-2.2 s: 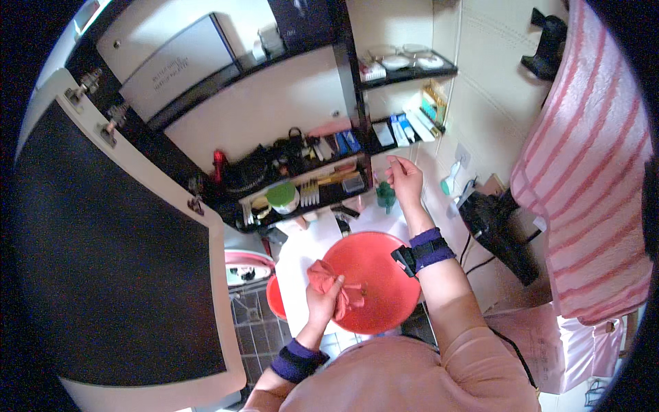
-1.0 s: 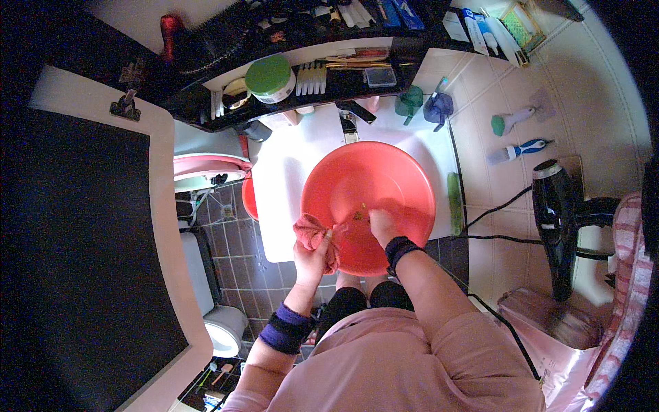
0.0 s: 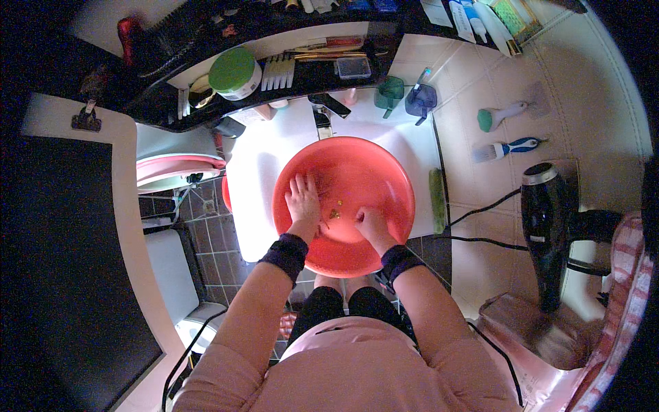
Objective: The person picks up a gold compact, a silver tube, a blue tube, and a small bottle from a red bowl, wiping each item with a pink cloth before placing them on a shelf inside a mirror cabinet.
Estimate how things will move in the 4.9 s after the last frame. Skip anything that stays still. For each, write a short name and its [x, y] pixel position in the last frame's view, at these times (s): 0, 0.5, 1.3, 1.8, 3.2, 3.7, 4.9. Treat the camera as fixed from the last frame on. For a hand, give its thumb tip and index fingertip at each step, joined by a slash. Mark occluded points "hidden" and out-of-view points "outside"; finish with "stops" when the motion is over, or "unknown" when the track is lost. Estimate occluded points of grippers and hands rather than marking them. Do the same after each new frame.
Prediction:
small gold item: [335, 214] [337, 211] [330, 199] [458, 78] hidden hidden hidden
left hand: [314, 195]/[310, 176] [331, 213]/[329, 209] [336, 199]/[329, 194] [420, 80]/[413, 72] outside [391, 123]/[390, 120] [347, 176]/[347, 170]
right hand: [357, 221]/[358, 219] [358, 222]/[360, 220] [365, 210]/[370, 209] [378, 184]/[384, 182] [385, 190]/[391, 189] [433, 62]/[437, 58] [447, 17]/[445, 6]

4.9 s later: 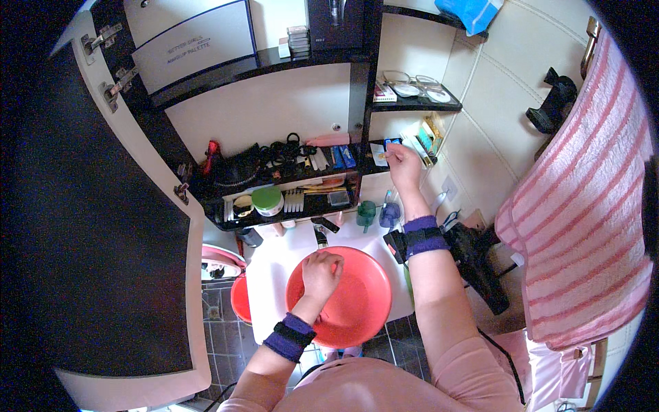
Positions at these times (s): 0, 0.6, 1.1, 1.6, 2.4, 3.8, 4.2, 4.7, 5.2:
paper-covered mirror cabinet door: [108, 237] [108, 237] [81, 274] [84, 252] [131, 219] [257, 130] [261, 138] [269, 156] [269, 156]
left hand: [339, 264]/[339, 261] [278, 318]/[277, 316] [207, 367]/[216, 361] [208, 375]/[208, 364] [300, 318]/[307, 313] [314, 294]/[320, 303] [313, 310]/[320, 319] [290, 304]/[297, 311] [292, 322]/[295, 326]
right hand: [389, 155]/[387, 148] [303, 288]/[299, 284] [232, 357]/[215, 348] [224, 375]/[211, 369] [314, 312]/[305, 319] [364, 214]/[359, 204] [359, 210]/[355, 198] [385, 266]/[385, 258] [335, 300]/[333, 291]

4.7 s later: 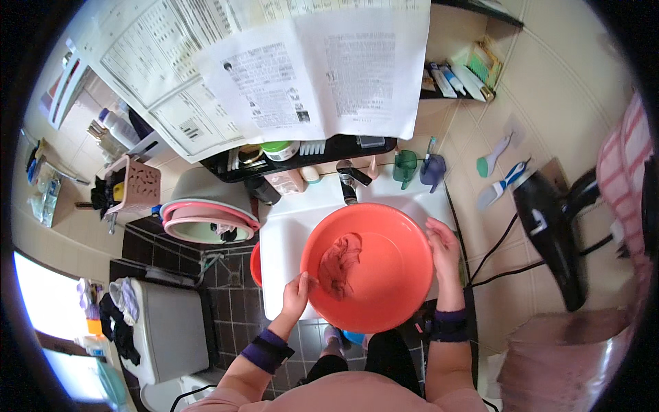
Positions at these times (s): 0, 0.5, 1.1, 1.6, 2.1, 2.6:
pink cloth: [339, 265] [339, 265] [337, 265] [335, 268] [262, 270] [269, 280]
left hand: [306, 274]/[315, 283] [307, 297]/[311, 301] [303, 294]/[310, 297] [315, 278]/[319, 274] [264, 275]/[258, 261] [268, 269]/[260, 248]
right hand: [428, 230]/[428, 219] [362, 271]/[361, 259] [338, 264]/[343, 239] [336, 260]/[341, 254] [266, 274]/[269, 265] [292, 198]/[293, 181]

